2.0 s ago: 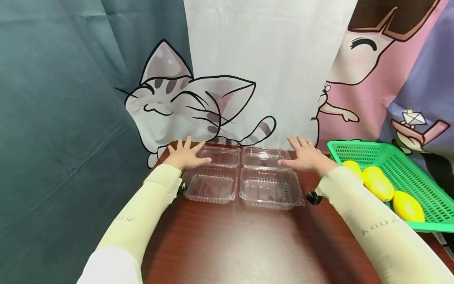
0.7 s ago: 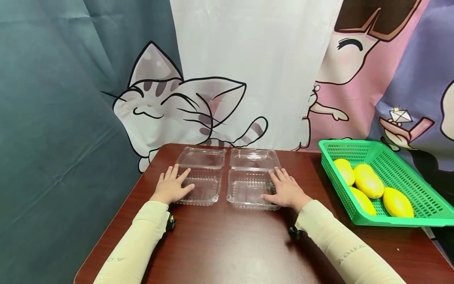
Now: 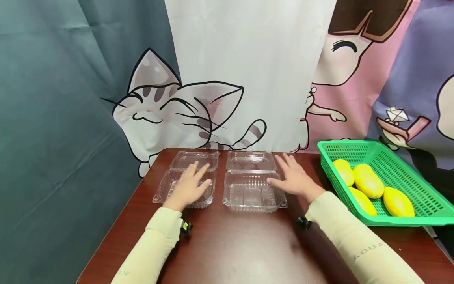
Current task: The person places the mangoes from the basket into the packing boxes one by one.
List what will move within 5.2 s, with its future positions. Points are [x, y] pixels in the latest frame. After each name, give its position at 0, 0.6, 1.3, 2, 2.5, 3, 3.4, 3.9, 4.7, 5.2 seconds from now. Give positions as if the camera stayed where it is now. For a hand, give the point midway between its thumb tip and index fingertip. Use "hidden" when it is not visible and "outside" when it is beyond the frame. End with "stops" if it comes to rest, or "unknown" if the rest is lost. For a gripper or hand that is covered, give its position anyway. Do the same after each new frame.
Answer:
yellow mango: [363, 203] [363, 203] [363, 203] [350, 180] [344, 168] [298, 165] [268, 173] [249, 184] [239, 192] [238, 192]
left hand: [208, 173] [240, 186] [236, 190] [233, 191] [233, 191] [232, 191] [231, 190] stops
right hand: [273, 167] [326, 149] unknown

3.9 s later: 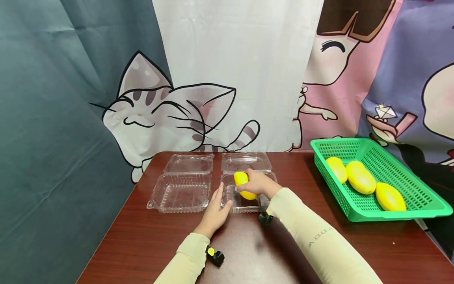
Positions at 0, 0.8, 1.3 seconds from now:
yellow mango: [245, 185] [235, 193] [233, 193]
right hand: [240, 182] [231, 189] [230, 189]

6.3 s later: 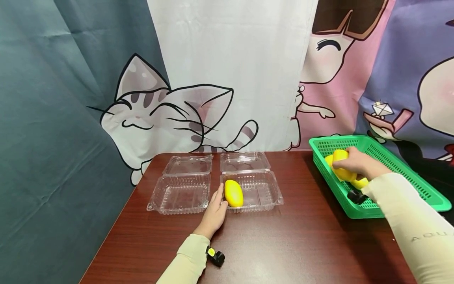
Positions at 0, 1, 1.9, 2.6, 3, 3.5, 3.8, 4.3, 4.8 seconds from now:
yellow mango: [233, 193] [233, 193] [233, 193] [233, 193] [233, 193] [234, 195] [236, 200] stops
yellow mango: [343, 165] [279, 172] [255, 187] [252, 191] [252, 192] [252, 193] [254, 198] [255, 200] [257, 201]
right hand: [342, 159] [276, 167] [251, 183] [248, 186] [272, 165] [275, 173] [275, 176] [278, 170] [287, 158]

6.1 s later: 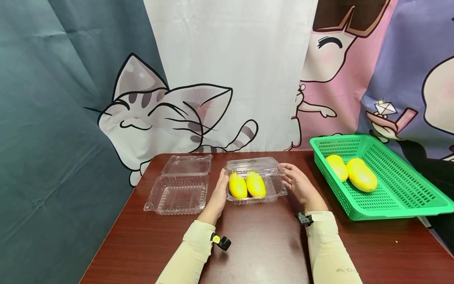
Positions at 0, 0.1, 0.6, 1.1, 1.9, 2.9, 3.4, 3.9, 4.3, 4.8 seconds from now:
clear plastic clamshell box: [182, 186] [182, 186] [182, 186] [182, 186] [182, 186] [182, 186] [182, 186] [182, 186] [185, 185] [211, 184]
clear plastic clamshell box: [255, 181] [255, 178] [252, 178] [252, 179] [250, 176] [269, 169] [286, 165] stops
yellow mango: [238, 186] [238, 184] [237, 182] [237, 182] [236, 179] [252, 171] [268, 167] stops
yellow mango: [255, 185] [255, 182] [255, 180] [254, 180] [253, 178] [269, 169] [284, 165] stops
left hand: [225, 173] [224, 175] [226, 180] [225, 185] [226, 191] [222, 180] [228, 178] unknown
right hand: [282, 169] [281, 171] [278, 177] [282, 186] [280, 182] [256, 176] [277, 171] [284, 172] stops

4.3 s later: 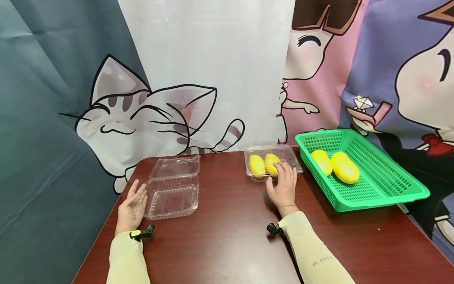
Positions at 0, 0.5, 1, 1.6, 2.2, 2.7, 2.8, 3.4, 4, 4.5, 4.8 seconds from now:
clear plastic clamshell box: [172, 189] [199, 186] [212, 187] [216, 189] stops
large yellow mango: [345, 167] [345, 167] [345, 167] [345, 167] [345, 167] [345, 167] [345, 167] [344, 168] [349, 162] [324, 136] [292, 135]
left hand: [136, 188] [170, 191] [184, 193] [186, 194] stops
right hand: [272, 171] [273, 171] [274, 171] [293, 152] [329, 137] [339, 151] [339, 155] [340, 166] [350, 157] [328, 132] [296, 133]

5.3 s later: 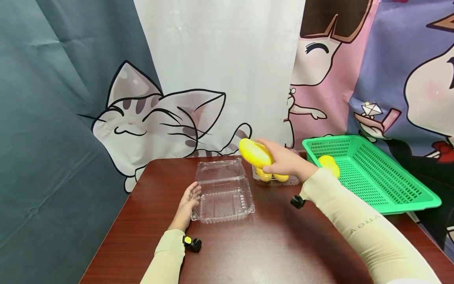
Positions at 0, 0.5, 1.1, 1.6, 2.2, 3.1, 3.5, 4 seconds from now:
large yellow mango: [256, 154] [228, 175] [214, 197] [218, 203] [220, 205] stops
right hand: [259, 154] [231, 178] [215, 199] [219, 201] [221, 199] [218, 191] [228, 181] [268, 152]

